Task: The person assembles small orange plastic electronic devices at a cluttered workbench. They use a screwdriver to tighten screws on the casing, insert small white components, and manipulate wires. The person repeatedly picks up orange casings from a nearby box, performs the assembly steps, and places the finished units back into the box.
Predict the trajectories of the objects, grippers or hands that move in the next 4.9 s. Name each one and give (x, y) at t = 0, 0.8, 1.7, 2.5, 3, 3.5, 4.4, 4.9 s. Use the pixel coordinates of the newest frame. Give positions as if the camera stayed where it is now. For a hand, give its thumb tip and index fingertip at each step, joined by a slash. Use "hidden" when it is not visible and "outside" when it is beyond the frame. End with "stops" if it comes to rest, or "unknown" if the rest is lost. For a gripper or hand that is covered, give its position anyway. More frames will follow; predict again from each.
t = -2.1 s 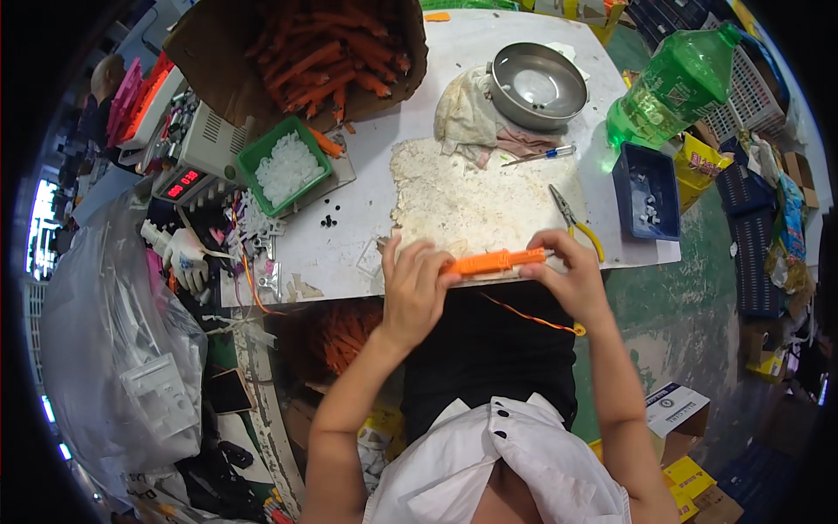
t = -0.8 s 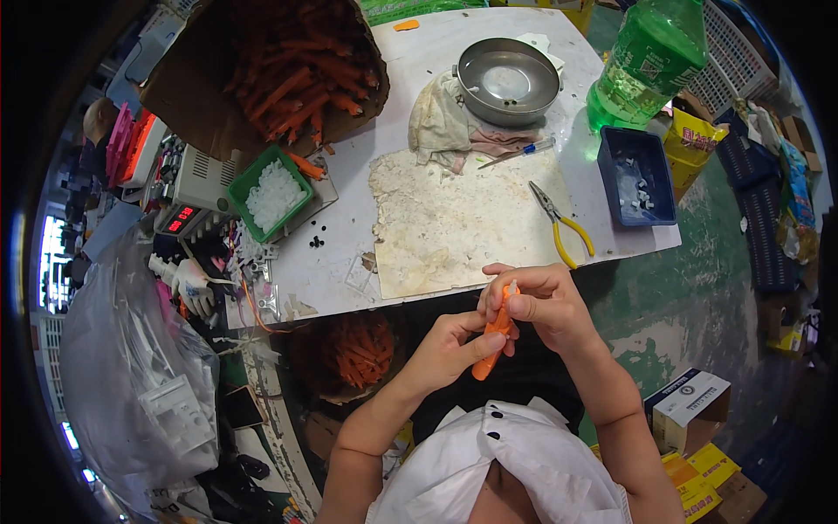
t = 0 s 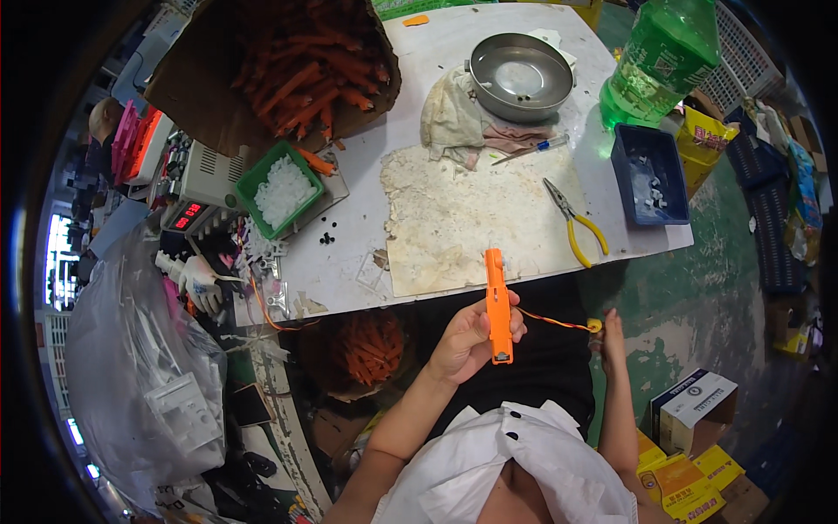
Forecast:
orange plastic device: (498, 307) (484, 270) (552, 142) (550, 138) (548, 138) (550, 141) (382, 338) hidden
orange wire with yellow connector: (560, 324) (534, 322) (566, 276) (565, 282) (562, 284) (560, 286) (480, 338) (484, 322)
left hand: (483, 318)/(518, 298) (495, 286)/(488, 256) (501, 235)/(465, 201) (492, 233)/(492, 221) (495, 235)/(497, 225) (496, 234)/(499, 224) (404, 343)/(390, 322) (325, 220)/(317, 195)
right hand: (611, 307)/(601, 309) (503, 334)/(533, 299) (549, 187)/(566, 191) (549, 178)/(565, 192) (546, 178)/(563, 190) (546, 178)/(562, 190) (461, 352)/(463, 311) (473, 343)/(485, 332)

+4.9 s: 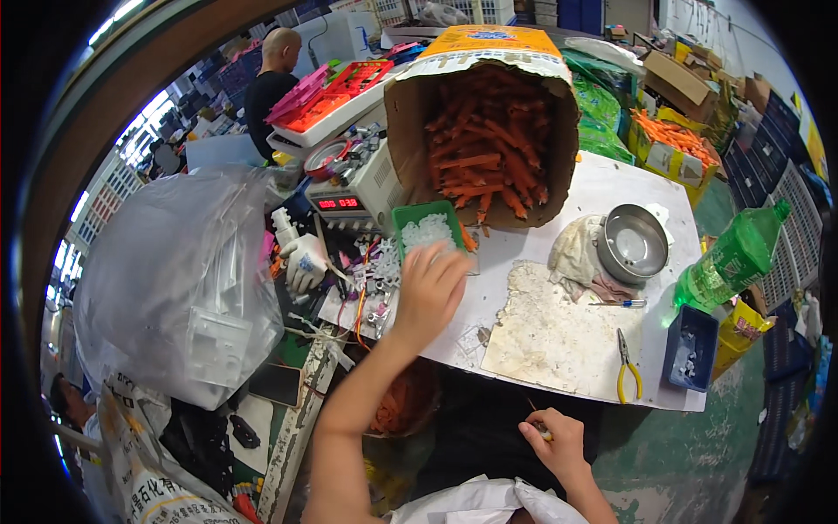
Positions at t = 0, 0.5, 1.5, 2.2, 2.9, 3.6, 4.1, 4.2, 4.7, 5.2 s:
orange plastic device: hidden (486, 204) (567, 332) (577, 352) (544, 354) (555, 396) stops
blue-handled screwdriver: (618, 304) (618, 304) (618, 304) (618, 304) (618, 304) (622, 313) (610, 392) (609, 393) (605, 404) (595, 415)
orange wire with yellow connector: (536, 414) (559, 417) (603, 416) (589, 435) (578, 450) (594, 406) stops
left hand: (461, 283)/(468, 262) (482, 249)/(487, 241) (562, 344)/(571, 329) (583, 365)/(604, 347) (548, 363)/(551, 340) (556, 403)/(569, 385) (559, 412)/(570, 386) (556, 416)/(567, 389) (557, 407)/(564, 379) (555, 414)/(564, 384)
right hand: (519, 427)/(531, 422) (545, 428)/(551, 427) (584, 400)/(599, 400) (571, 385)/(589, 386) (617, 447)/(626, 438) (624, 319)/(625, 309) (614, 400)/(612, 394) (613, 401)/(610, 396) (612, 413)/(607, 403) (601, 421)/(589, 422)

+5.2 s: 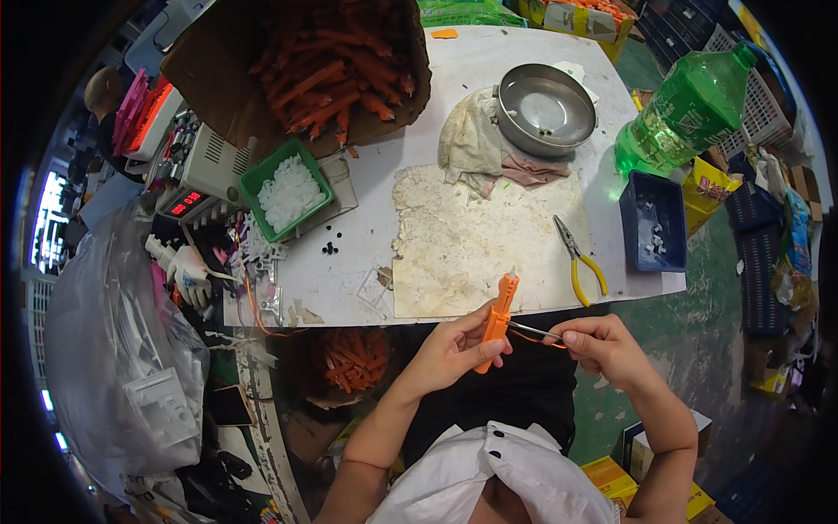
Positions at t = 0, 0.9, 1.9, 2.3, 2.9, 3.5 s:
orange plastic device: (498, 322) (497, 311) (462, 280) (467, 292) (473, 294) (515, 323)
blue-handled screwdriver: (553, 337) (543, 350) (537, 289) (534, 308) (543, 305) (548, 313)
left hand: (503, 347)/(505, 302) (505, 329)/(502, 291) (471, 304)/(463, 258) (468, 306)/(466, 264) (473, 307)/(477, 268) (506, 334)/(516, 299)
right hand: (564, 339)/(549, 341) (552, 363)/(546, 347) (543, 301)/(545, 282) (553, 322)/(548, 300) stops

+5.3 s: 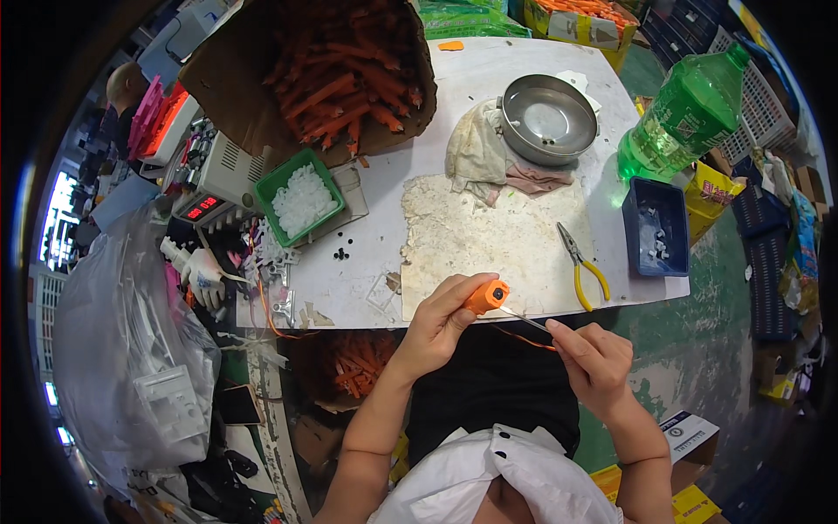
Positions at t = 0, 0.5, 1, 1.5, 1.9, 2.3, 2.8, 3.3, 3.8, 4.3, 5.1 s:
orange plastic device: (486, 297) (489, 301) (472, 281) (488, 292) (491, 293) (483, 277) (491, 278) (482, 268) (480, 260) (469, 266) (487, 297)
blue-handled screwdriver: (543, 329) (547, 332) (546, 316) (540, 311) (547, 306) (539, 313) (545, 311) (545, 316) (539, 310) (553, 215) (553, 215)
left hand: (483, 315)/(493, 275) (483, 316)/(496, 278) (480, 296)/(474, 257) (496, 306)/(489, 263) (499, 306)/(490, 264) (493, 282)/(491, 258) (502, 287)/(496, 261) (488, 273)/(491, 248) (486, 265)/(488, 244) (467, 269)/(469, 247) (448, 313)/(444, 288)
right hand: (555, 341)/(550, 322) (559, 342)/(552, 324) (554, 336)/(550, 310) (555, 326)/(544, 309) (559, 319)/(545, 298) (553, 327)/(544, 313) (555, 315)/(543, 310) (556, 326)/(545, 311) (558, 332)/(536, 309) (513, 278)/(514, 248) (526, 261)/(528, 239)

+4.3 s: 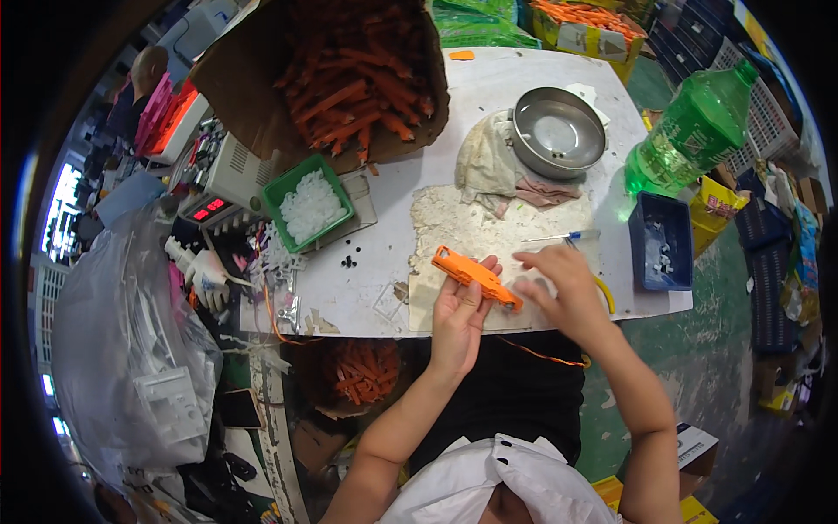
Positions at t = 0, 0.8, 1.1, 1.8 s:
orange plastic device: (477, 278) (494, 309) (495, 312) (481, 313)
left hand: (474, 281)/(476, 258) (454, 324)/(451, 299) stops
right hand: (520, 291)/(521, 261) (533, 274)/(536, 252) (538, 286)/(542, 274) (480, 326)/(482, 298)

